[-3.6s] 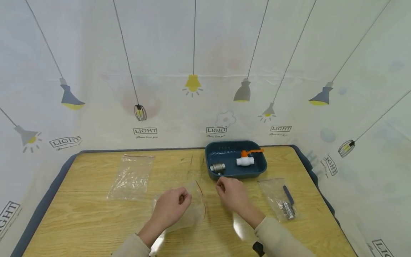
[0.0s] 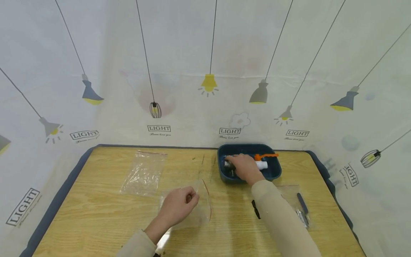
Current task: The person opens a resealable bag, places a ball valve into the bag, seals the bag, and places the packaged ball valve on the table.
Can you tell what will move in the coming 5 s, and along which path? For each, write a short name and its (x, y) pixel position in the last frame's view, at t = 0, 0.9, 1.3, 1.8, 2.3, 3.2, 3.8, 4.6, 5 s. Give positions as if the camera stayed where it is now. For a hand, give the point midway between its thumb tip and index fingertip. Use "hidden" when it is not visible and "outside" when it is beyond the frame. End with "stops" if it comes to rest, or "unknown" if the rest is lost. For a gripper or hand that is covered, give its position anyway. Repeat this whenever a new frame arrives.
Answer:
metal ball valve: (230, 165) (231, 165) (225, 176) (214, 192) (212, 200) (210, 202) (208, 203) (207, 203) (210, 199)
clear resealable bag with red strip: (187, 205) (189, 204) (188, 204) (188, 203) (184, 200) (184, 202) (186, 201) (188, 199) (190, 196)
left hand: (198, 195) (200, 194) (202, 194) (202, 192) (203, 192) (206, 195) (207, 196) (209, 193) (209, 189)
right hand: (229, 162) (228, 163) (223, 173) (214, 188) (212, 196) (209, 201) (210, 202) (208, 200) (207, 193)

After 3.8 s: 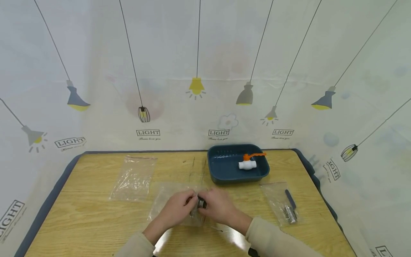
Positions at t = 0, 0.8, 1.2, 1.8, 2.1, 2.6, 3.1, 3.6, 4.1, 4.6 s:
clear resealable bag with red strip: (177, 203) (179, 201) (181, 198) (187, 197) (194, 201) (196, 199) (197, 198) (195, 197) (192, 197) (191, 199)
left hand: (198, 197) (200, 194) (199, 190) (200, 187) (198, 187) (195, 183) (194, 182) (194, 177) (187, 177) (177, 176)
right hand: (201, 203) (199, 201) (198, 194) (210, 191) (209, 199) (207, 188) (205, 179) (199, 193) (195, 190) (196, 190)

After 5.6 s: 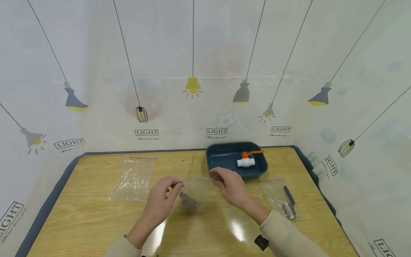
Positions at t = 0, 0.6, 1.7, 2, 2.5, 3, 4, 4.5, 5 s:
metal ball valve: (189, 202) (189, 204) (189, 202) (181, 204) stops
clear resealable bag with red strip: (195, 194) (194, 196) (191, 196) (184, 197) (186, 197) stops
right hand: (211, 175) (205, 181) (194, 184) (187, 187) (189, 184) (191, 184) (195, 185) (192, 184) (197, 185)

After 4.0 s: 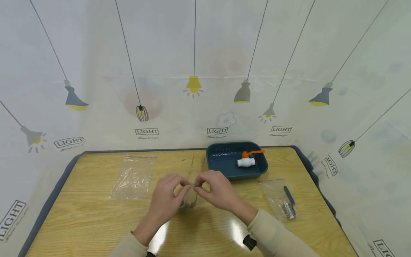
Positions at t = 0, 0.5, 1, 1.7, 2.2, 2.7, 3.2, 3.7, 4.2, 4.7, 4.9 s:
right hand: (196, 185) (192, 184) (197, 185) (200, 186) (202, 187) (204, 187) (205, 187) (206, 188) (209, 188) stops

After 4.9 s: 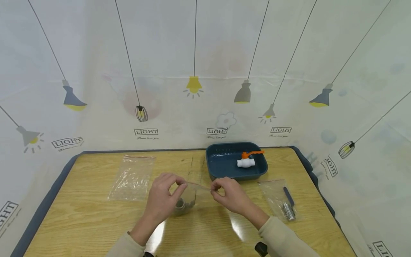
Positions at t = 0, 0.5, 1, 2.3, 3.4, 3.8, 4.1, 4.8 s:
right hand: (211, 189) (213, 189) (213, 189) (188, 184) (201, 188) (207, 189) (210, 190) (214, 192)

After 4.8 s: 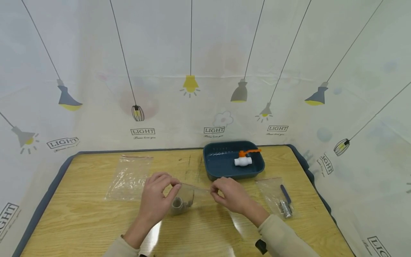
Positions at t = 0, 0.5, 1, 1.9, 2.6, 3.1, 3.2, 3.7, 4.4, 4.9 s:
metal ball valve: (179, 203) (179, 204) (180, 205) (189, 203) (201, 210) (208, 224) (208, 224) (211, 226) (215, 226) (231, 225)
clear resealable bag with red strip: (189, 198) (188, 198) (189, 198) (189, 197) (195, 205) (203, 212) (203, 212) (208, 211) (213, 211) (227, 210)
left hand: (183, 182) (182, 183) (183, 183) (179, 183) (180, 187) (184, 189) (184, 187) (177, 184) (175, 185) (173, 185)
right hand: (211, 191) (208, 188) (208, 187) (201, 187) (208, 192) (211, 198) (212, 196) (217, 196) (222, 204) (235, 204)

